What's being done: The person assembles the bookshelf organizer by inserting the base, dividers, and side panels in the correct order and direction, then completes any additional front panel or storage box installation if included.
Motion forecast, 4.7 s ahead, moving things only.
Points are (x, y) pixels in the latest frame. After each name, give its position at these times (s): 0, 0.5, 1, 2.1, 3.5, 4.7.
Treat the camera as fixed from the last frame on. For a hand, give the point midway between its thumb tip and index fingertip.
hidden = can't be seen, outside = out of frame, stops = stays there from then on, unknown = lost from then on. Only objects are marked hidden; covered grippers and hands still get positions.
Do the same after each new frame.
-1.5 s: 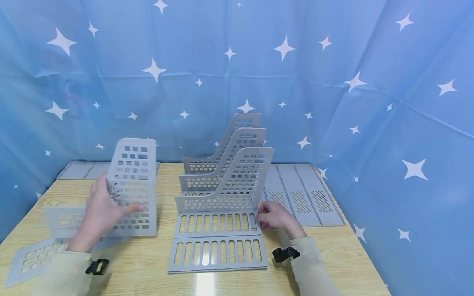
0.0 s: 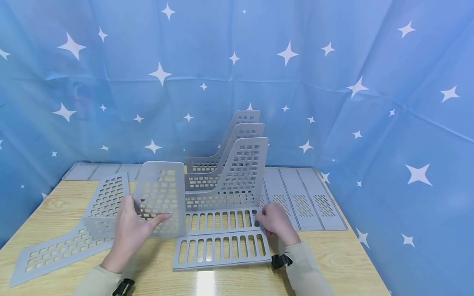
gray slotted organizer base with dividers: (224, 192) (226, 182) (227, 183) (228, 183) (225, 176) (223, 174)
gray perforated L-shaped divider: (157, 210) (163, 196) (165, 197) (179, 198) (241, 198) (236, 195)
gray perforated L-shaped side panel: (90, 235) (90, 235) (90, 235) (90, 235) (90, 235) (97, 227)
left hand: (161, 212) (166, 196) (170, 200) (136, 198) (202, 205) (119, 210)
right hand: (266, 221) (265, 216) (264, 217) (265, 215) (265, 220) (263, 232)

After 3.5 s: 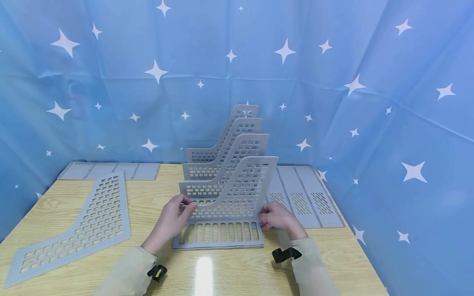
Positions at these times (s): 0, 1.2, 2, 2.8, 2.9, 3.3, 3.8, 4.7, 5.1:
gray perforated L-shaped side panel: (95, 228) (93, 228) (115, 214) (141, 215) (139, 215) (137, 218) (155, 220) (158, 223) (196, 223)
left hand: (200, 205) (115, 210) (125, 193) (149, 201) (148, 202) (145, 209) (158, 213) (119, 226) (153, 227)
right hand: (263, 218) (261, 231) (261, 227) (261, 230) (261, 229) (261, 230) (265, 233) (265, 235) (262, 236)

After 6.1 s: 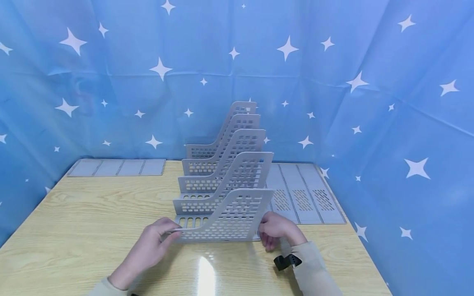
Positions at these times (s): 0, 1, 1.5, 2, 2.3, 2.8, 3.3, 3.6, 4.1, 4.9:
gray slotted organizer base with dividers: (221, 170) (220, 172) (220, 173) (216, 165) (211, 165) (191, 164) (181, 172) stops
gray perforated L-shaped divider: (238, 181) (238, 181) (238, 178) (232, 171) (222, 171) (205, 193) (194, 208) (196, 204) stops
gray perforated L-shaped side panel: (230, 223) (235, 222) (234, 222) (231, 210) (222, 209) (202, 228) (185, 233) stops
large gray four-section vented panel: (300, 192) (300, 192) (300, 192) (300, 192) (300, 192) (300, 192) (300, 192) (300, 192) (279, 199) (280, 200)
left hand: (188, 234) (173, 194) (192, 191) (185, 182) (168, 169) (148, 152) (145, 154) (148, 152) stops
right hand: (266, 234) (277, 180) (268, 154) (276, 158) (283, 155) (278, 171) (266, 198) (277, 203) (280, 209) (283, 207)

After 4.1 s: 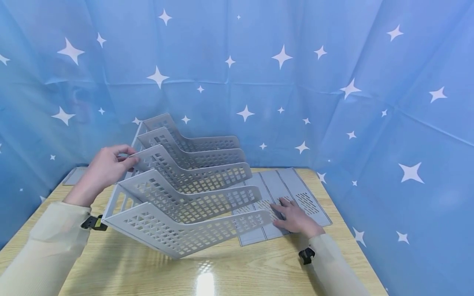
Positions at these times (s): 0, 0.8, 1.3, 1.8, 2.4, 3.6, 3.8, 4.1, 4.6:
gray perforated L-shaped divider: (194, 207) (194, 207) (190, 206) (191, 206) (191, 208) (179, 208) (177, 208) stops
gray perforated L-shaped side panel: (181, 239) (182, 237) (179, 238) (180, 238) (182, 237) (172, 236) (169, 236) stops
large gray four-section vented panel: (276, 203) (277, 204) (280, 215) (281, 217) (272, 216) (260, 206) (260, 206) (262, 207) (267, 207)
left hand: (146, 158) (148, 157) (144, 158) (144, 159) (158, 153) (160, 144) (158, 144) stops
right hand: (278, 214) (281, 212) (279, 227) (278, 215) (282, 219) (266, 211) (258, 234) (252, 249) (259, 250)

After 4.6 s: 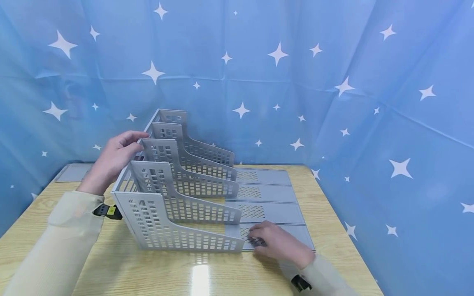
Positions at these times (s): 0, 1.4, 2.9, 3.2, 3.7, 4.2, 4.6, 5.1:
right hand: (254, 246) (242, 246) (243, 245) (241, 245) (244, 248) (244, 221) stops

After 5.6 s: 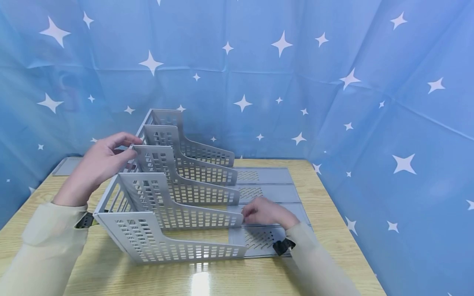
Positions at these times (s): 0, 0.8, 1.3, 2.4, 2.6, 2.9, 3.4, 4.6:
gray slotted organizer base with dividers: (173, 184) (173, 184) (173, 188) (174, 188) (173, 188) (174, 188) (172, 195) (172, 195)
gray perforated L-shaped divider: (167, 214) (168, 214) (167, 219) (168, 220) (167, 220) (168, 220) (164, 229) (165, 227)
gray perforated L-shaped side panel: (158, 247) (158, 246) (157, 255) (158, 255) (157, 256) (157, 255) (151, 268) (150, 266)
large gray four-section vented panel: (267, 203) (267, 203) (267, 207) (266, 208) (266, 208) (266, 208) (269, 218) (266, 218)
left hand: (145, 145) (146, 146) (142, 142) (144, 135) (143, 135) (144, 135) (143, 142) (143, 142)

